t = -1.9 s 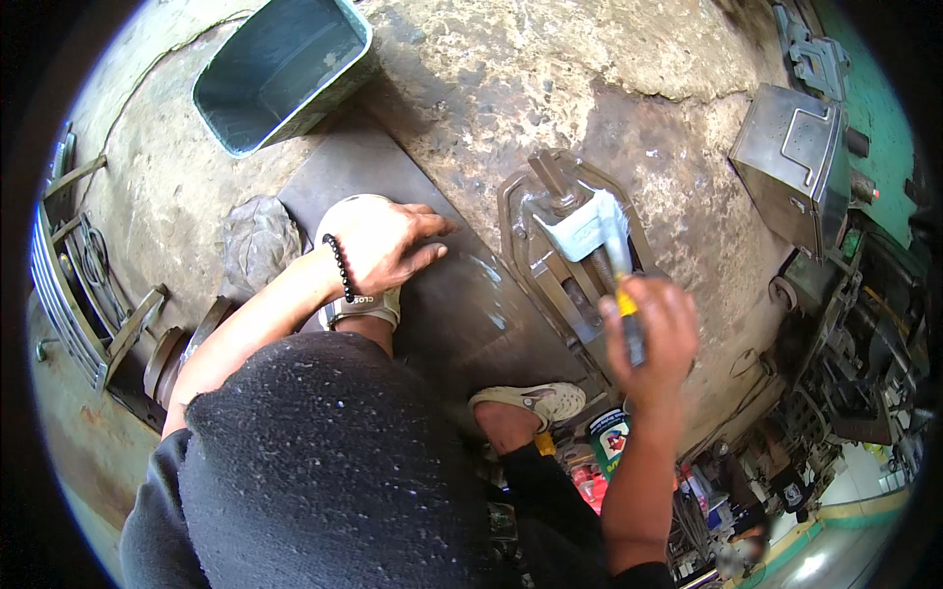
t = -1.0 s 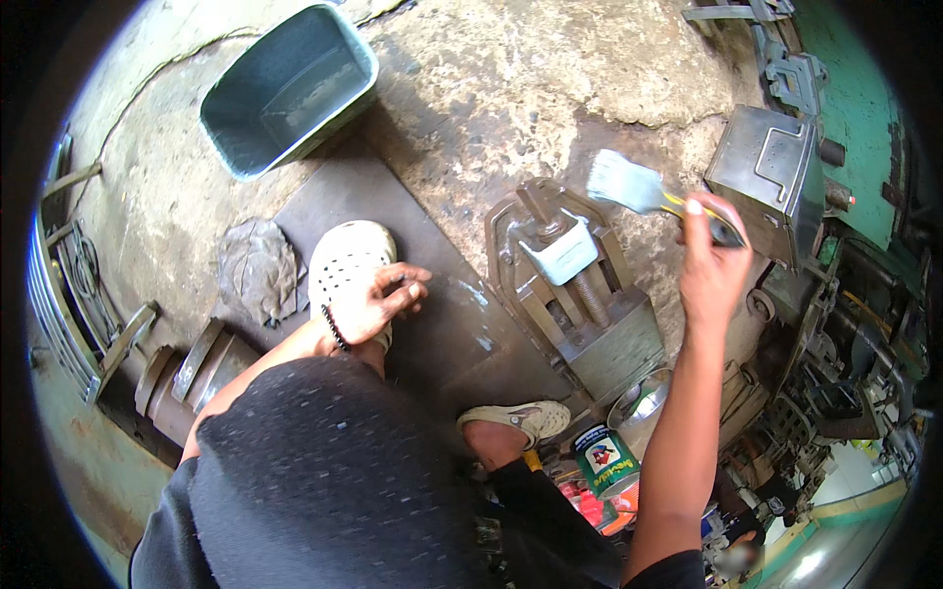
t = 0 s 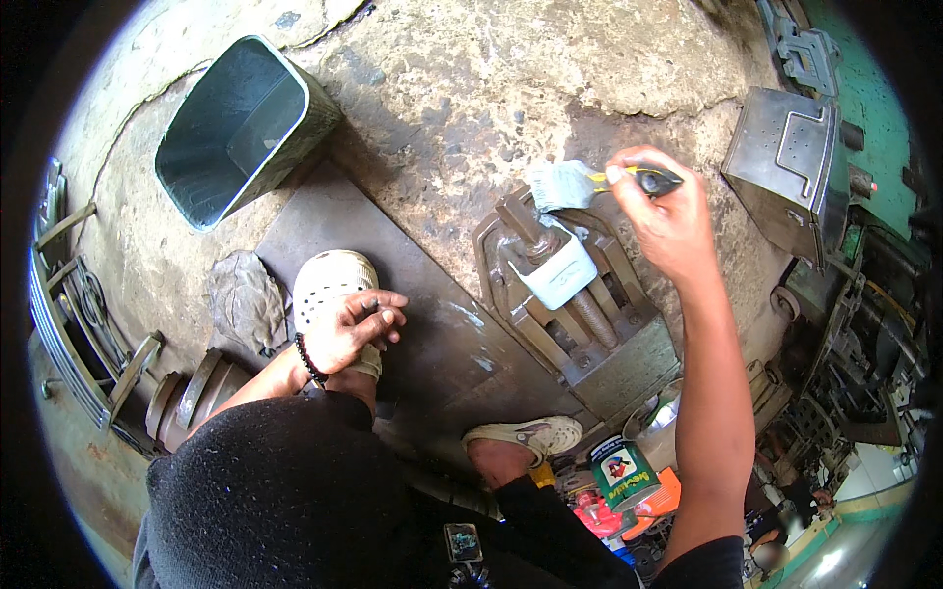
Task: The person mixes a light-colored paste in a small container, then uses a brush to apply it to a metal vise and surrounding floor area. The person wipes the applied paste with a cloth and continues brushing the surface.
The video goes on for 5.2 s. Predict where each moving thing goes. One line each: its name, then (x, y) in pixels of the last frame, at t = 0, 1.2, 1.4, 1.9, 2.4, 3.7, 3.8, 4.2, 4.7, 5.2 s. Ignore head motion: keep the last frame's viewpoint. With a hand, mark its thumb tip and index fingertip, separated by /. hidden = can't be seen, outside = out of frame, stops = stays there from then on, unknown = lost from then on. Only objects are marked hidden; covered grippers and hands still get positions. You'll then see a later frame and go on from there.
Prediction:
paintbrush with yellow and black handle: (594, 184) (606, 203) (621, 202) (585, 197) (607, 226) (475, 341) (472, 324) (493, 299) (506, 321) (498, 352)
right hand: (612, 175)/(614, 178) (613, 193)/(621, 197) (632, 182)/(640, 192) (590, 180)/(600, 187) (618, 207)/(632, 214) (474, 367)/(494, 356) (465, 346)/(485, 339) (481, 312)/(501, 311) (491, 327)/(513, 332) (492, 405)/(488, 368)

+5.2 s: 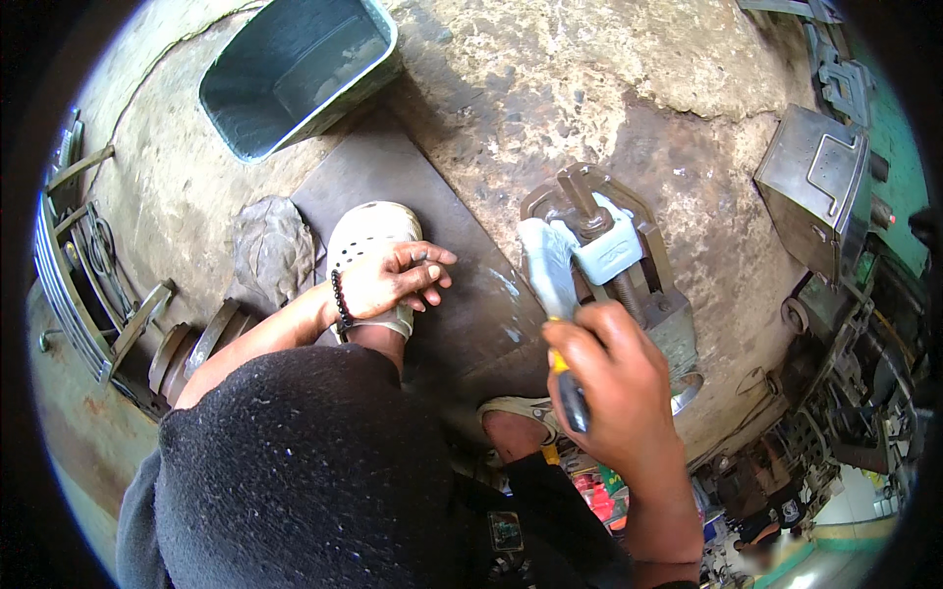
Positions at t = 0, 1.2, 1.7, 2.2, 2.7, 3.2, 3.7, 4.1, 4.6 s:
paintbrush with yellow and black handle: (558, 317) (537, 255) (553, 271) (531, 243) (544, 251) (556, 271) (546, 269) (696, 318) (592, 349)
right hand: (545, 370)/(549, 331) (521, 302)/(527, 286) (528, 325)/(536, 301) (519, 297)/(516, 269) (517, 296)/(525, 283) (532, 343)/(530, 302) (521, 320)/(529, 298) (665, 349)/(690, 316) (590, 370)/(601, 350)

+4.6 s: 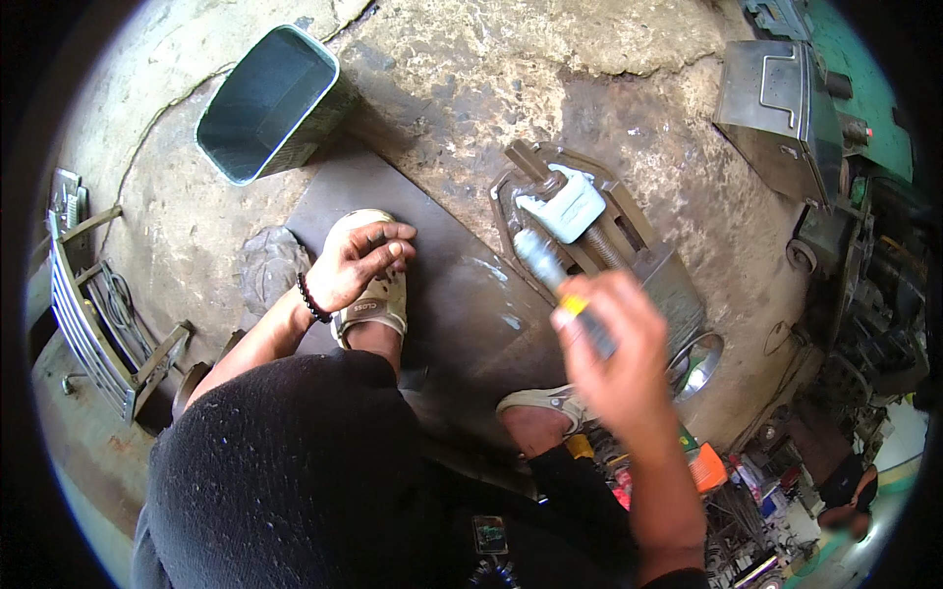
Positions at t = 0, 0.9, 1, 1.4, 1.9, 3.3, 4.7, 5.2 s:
paintbrush with yellow and black handle: (564, 290) (592, 270) (614, 231) (478, 305) (490, 341) (522, 256) (506, 290) (529, 259)
left hand: (399, 251)/(413, 239) (247, 281)/(265, 230) (137, 312)/(149, 239) unknown
right hand: (568, 312)/(573, 288) (584, 295)/(596, 273) (596, 260)/(609, 237) (473, 338)/(474, 317) (487, 362)/(498, 348) (503, 287)/(513, 266) (488, 346)/(491, 311) (508, 305)/(517, 267)

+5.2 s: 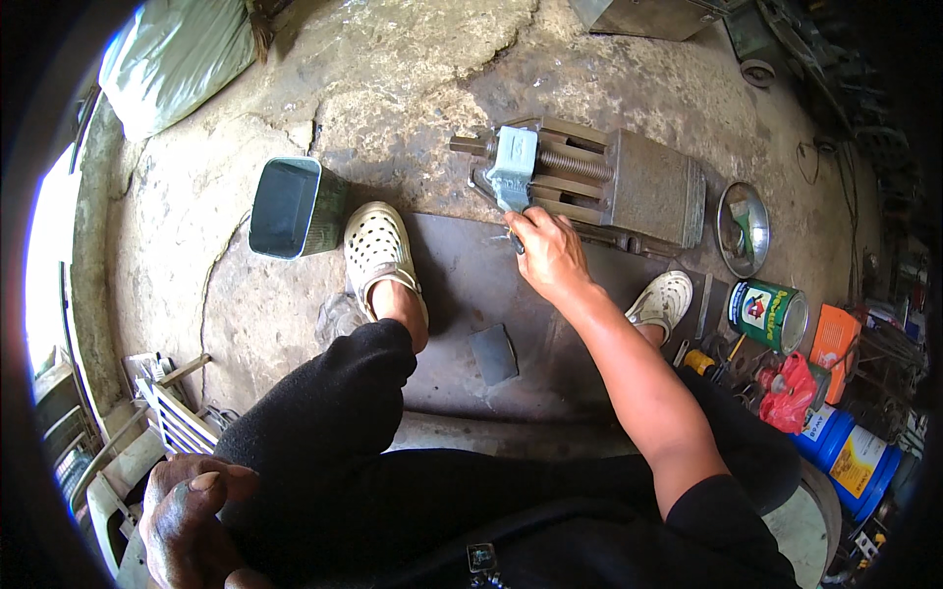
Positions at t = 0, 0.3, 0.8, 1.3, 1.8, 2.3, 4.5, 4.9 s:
paintbrush with yellow and black handle: (514, 206) (516, 209) (514, 213) (519, 210) (518, 222) (551, 194) (517, 218) (518, 214)
right hand: (525, 249)/(509, 215) (530, 253)/(510, 220) (528, 256)/(512, 224) (534, 254)/(515, 221) (530, 268)/(513, 233) (560, 237)/(552, 198) (532, 253)/(519, 227) (529, 245)/(521, 222)

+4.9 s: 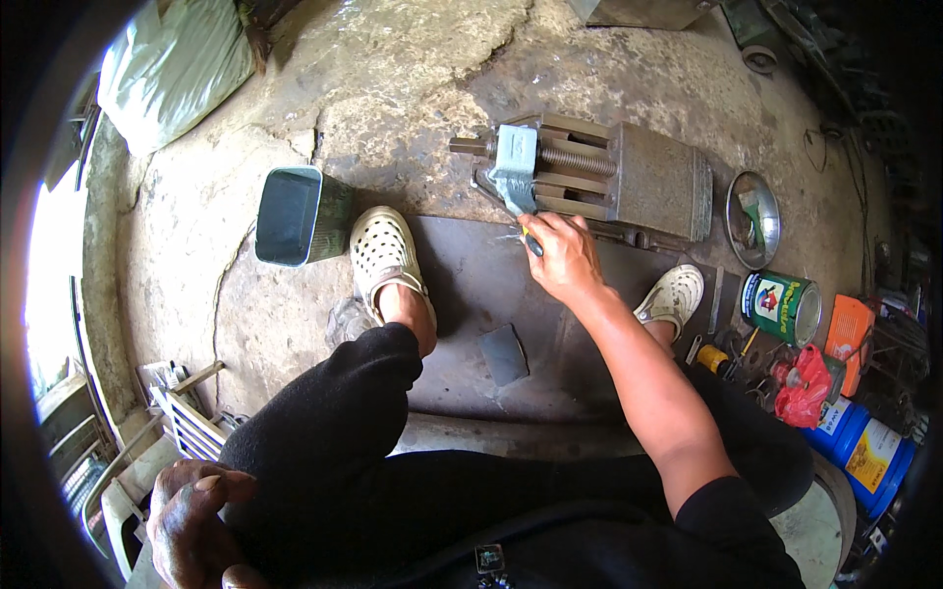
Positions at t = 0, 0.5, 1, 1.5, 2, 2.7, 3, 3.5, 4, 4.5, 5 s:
paintbrush with yellow and black handle: (522, 214) (519, 223) (520, 226) (519, 241) (520, 221) (516, 212) (516, 216) (511, 228) (499, 244) (507, 233) (510, 227)
left hand: (244, 578)/(190, 454) (242, 580)/(187, 458) (246, 585)/(192, 466) (248, 581)/(205, 468) (237, 578)/(203, 469) (244, 584)/(203, 473) (243, 582)/(203, 472) (245, 580)/(206, 470) (240, 577)/(207, 469) (235, 576)/(195, 466) (234, 573)/(191, 466)
right hand: (534, 244)/(524, 221) (527, 249)/(523, 231) (525, 253)/(521, 231) (525, 263)/(521, 241) (531, 257)/(522, 231) (528, 239)/(518, 216) (527, 245)/(518, 223) (519, 260)/(514, 237) (510, 267)/(503, 246) (515, 256)/(509, 235) (518, 253)/(511, 233)

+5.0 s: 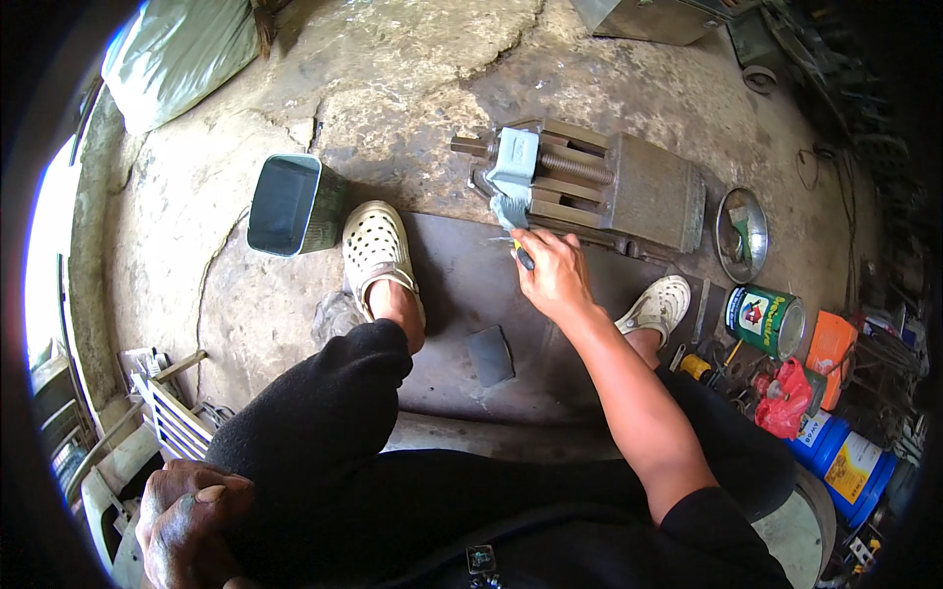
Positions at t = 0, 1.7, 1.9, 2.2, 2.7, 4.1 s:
paintbrush with yellow and black handle: (516, 228) (578, 285) (577, 303) (569, 334) (639, 258) (569, 204)
right hand: (522, 254)/(516, 234) (576, 304)/(582, 287) (578, 321)/(581, 303) (583, 352)/(577, 331) (668, 285)/(648, 261) (593, 221)/(577, 204)

